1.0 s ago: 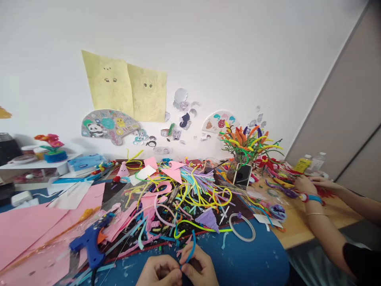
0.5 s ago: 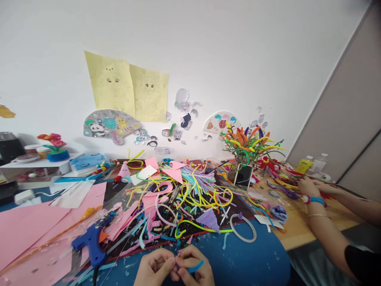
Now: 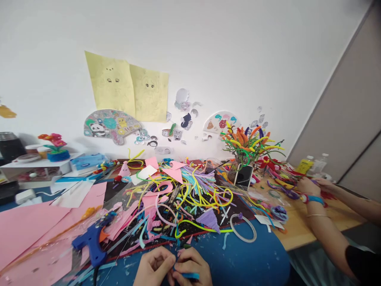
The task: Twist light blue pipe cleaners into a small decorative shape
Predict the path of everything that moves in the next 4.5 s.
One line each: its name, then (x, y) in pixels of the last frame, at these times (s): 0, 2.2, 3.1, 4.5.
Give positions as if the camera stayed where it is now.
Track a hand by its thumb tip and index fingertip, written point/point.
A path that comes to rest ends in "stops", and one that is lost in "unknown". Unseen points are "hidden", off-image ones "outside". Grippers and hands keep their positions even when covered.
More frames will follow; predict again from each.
light blue pipe cleaner: (185, 274) (184, 266) (181, 266) (172, 255)
left hand: (176, 253)/(174, 266) (178, 274)/(179, 277) (179, 269)/(179, 267) (176, 256)/(171, 260)
right hand: (175, 276)/(174, 271) (182, 278)/(182, 275) (181, 272)/(181, 274) (177, 270)/(172, 273)

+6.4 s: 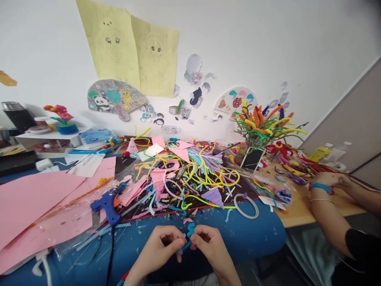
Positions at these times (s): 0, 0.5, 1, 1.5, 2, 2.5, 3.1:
light blue pipe cleaner: (189, 234) (185, 236) (185, 230) (187, 231) (188, 244) stops
left hand: (187, 240)/(185, 246) (187, 235)/(182, 242) (188, 235)/(184, 244) (188, 234)/(186, 248) stops
right hand: (189, 233)/(191, 243) (188, 233)/(187, 235) (187, 227)/(187, 236) (190, 226)/(186, 226) (189, 229)/(184, 232) stops

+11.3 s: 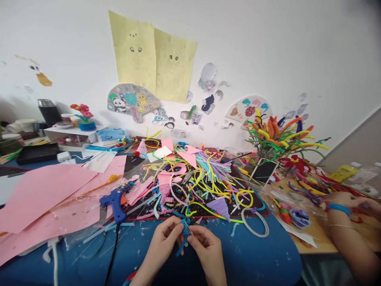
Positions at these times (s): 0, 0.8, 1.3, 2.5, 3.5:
small silver metal clip: (189, 231) (188, 230) (187, 227) hidden (187, 223)
left hand: (185, 223)/(184, 232) (183, 221)/(183, 229) (183, 225)/(184, 232) (185, 234)/(188, 223) (187, 238)/(192, 233)

